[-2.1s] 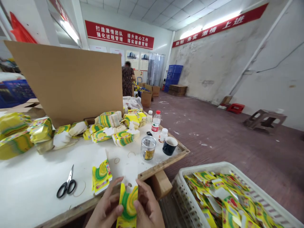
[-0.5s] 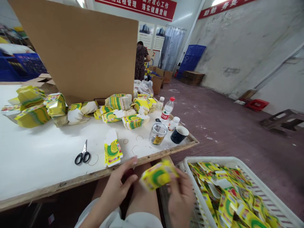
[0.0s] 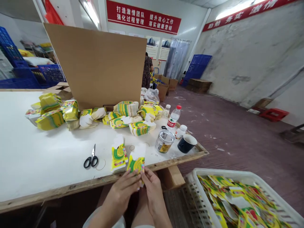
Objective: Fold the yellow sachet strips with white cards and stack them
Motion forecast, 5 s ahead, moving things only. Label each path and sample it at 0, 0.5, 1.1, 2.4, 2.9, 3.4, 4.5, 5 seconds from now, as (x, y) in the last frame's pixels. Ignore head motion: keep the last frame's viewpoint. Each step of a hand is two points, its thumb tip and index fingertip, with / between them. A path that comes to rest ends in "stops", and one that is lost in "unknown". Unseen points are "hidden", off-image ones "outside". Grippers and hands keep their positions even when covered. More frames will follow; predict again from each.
yellow-green packaging card: (136, 162) (137, 190) (138, 186) (140, 196) (141, 195) (152, 195) hidden hidden
yellow-green packaging card: (119, 155) (119, 155) (119, 155) (119, 155) (119, 155) (119, 155) (129, 176) (133, 179)
left hand: (132, 186)/(141, 179) (131, 190)/(140, 180) (136, 181)/(131, 163) (141, 190)/(142, 172) (143, 191)/(143, 173) (144, 189)/(146, 171) (123, 172)/(127, 164) (128, 171)/(128, 167)

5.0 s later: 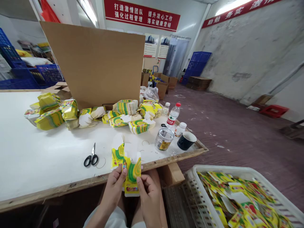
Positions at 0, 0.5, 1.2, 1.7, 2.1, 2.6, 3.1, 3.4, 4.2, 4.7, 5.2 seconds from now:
yellow-green packaging card: (133, 175) (138, 185) (142, 190) (140, 192) (139, 189) (140, 190) (145, 197) (194, 179) hidden hidden hidden
yellow-green packaging card: (118, 154) (118, 154) (118, 154) (118, 154) (118, 154) (118, 154) (118, 154) (119, 151) (135, 189) (136, 187) (141, 193)
left hand: (128, 168)/(128, 164) (133, 182)/(134, 164) (138, 190)/(140, 169) (139, 188)/(141, 166) (139, 187)/(142, 166) (140, 186)/(141, 165) (146, 186)/(150, 175) (130, 172)/(132, 157) (131, 178)/(136, 167) (136, 176)/(140, 175) (139, 187)/(139, 172)

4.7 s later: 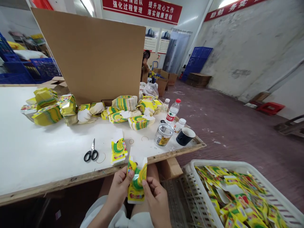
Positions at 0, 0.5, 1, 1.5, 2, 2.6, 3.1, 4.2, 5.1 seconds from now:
yellow-green packaging card: (137, 180) (142, 185) (144, 189) (143, 188) (146, 190) hidden hidden hidden hidden
yellow-green packaging card: (118, 149) (118, 149) (118, 149) (118, 149) (118, 149) (120, 149) (127, 150) (130, 175) (131, 181)
left hand: (136, 170)/(140, 169) (139, 180)/(139, 166) (142, 184)/(143, 168) (143, 184)/(144, 165) (146, 185)/(145, 169) (122, 162)/(125, 155) (123, 166)/(128, 159) (129, 168)/(135, 163) (134, 168)/(138, 164)
right hand: (142, 180)/(140, 180) (149, 179)/(149, 166) (157, 172)/(155, 167) (147, 179)/(145, 165) (151, 174)/(148, 168) (165, 173)/(163, 172) (133, 154)/(134, 153) (138, 171)/(137, 172) (144, 168)/(147, 159)

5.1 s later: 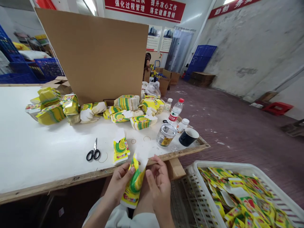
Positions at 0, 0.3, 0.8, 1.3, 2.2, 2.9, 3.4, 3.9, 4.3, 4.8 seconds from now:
yellow-green packaging card: (134, 182) (138, 175) (138, 189) (144, 196) (140, 184) hidden hidden hidden hidden hidden
yellow-green packaging card: (121, 148) (121, 148) (121, 148) (121, 148) (121, 148) (121, 146) (137, 176) (139, 176) (143, 187) (146, 193)
left hand: (137, 168)/(141, 164) (139, 170)/(137, 159) (140, 180)/(139, 171) (143, 187)/(140, 173) (142, 177)/(142, 163) (122, 159)/(127, 155) (132, 170)/(134, 158) (138, 169)/(140, 164) (142, 183)/(140, 164) (145, 190)/(142, 166)
right hand: (147, 169)/(150, 160) (142, 171)/(143, 166) (147, 174)/(144, 174) (150, 173)/(148, 182) (145, 175)/(143, 163) (164, 171)/(161, 169) (145, 173)/(144, 168) (143, 176)/(142, 176) (151, 176)/(150, 167) (154, 173)/(151, 166)

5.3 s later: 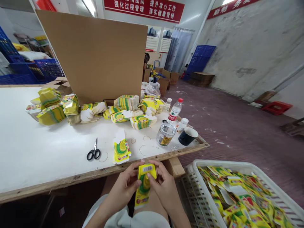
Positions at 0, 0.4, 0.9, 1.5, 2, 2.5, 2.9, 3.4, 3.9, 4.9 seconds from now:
yellow-green packaging card: (122, 149) (122, 149) (122, 149) (134, 159) (137, 176) (137, 175) (137, 175) (137, 175) (141, 183) (141, 183)
left hand: (144, 180)/(145, 163) (144, 181)/(145, 163) (145, 182)/(147, 168) (128, 173)/(137, 169) (135, 172)/(142, 165) (135, 166)/(137, 161) (135, 166)/(137, 162) (136, 169)/(129, 157) (138, 179)/(138, 159) (141, 179)/(143, 162)
right hand: (148, 174)/(147, 162) (146, 175)/(145, 162) (155, 174)/(154, 172) (150, 167)/(145, 166) (144, 175)/(143, 172) (143, 175)/(142, 180) (143, 176)/(142, 180) (143, 176)/(143, 177) (150, 175)/(148, 162) (146, 174)/(145, 163)

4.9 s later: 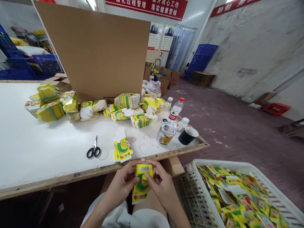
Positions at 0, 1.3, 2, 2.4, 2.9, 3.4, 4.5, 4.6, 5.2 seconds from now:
yellow-green packaging card: (142, 182) (148, 182) hidden hidden hidden hidden hidden hidden hidden
yellow-green packaging card: (123, 148) (123, 148) (125, 149) (140, 160) (135, 171) (138, 169) (144, 181) stops
yellow-green packaging card: hidden hidden hidden (129, 149) (142, 145) stops
left hand: (142, 178)/(144, 161) (146, 176)/(147, 160) (126, 164)/(132, 159) (133, 171)/(132, 156) (131, 164)/(137, 159) (135, 163)/(135, 157) (143, 178)/(145, 161) (143, 178)/(146, 160) (142, 177)/(142, 159)
right hand: (147, 173)/(145, 162) (158, 172)/(160, 168) (145, 161)/(141, 162) (146, 166)/(146, 162) (141, 172)/(141, 169) (141, 172)/(141, 176) (149, 171)/(147, 161) (147, 172)/(147, 161) (146, 173)/(147, 160)

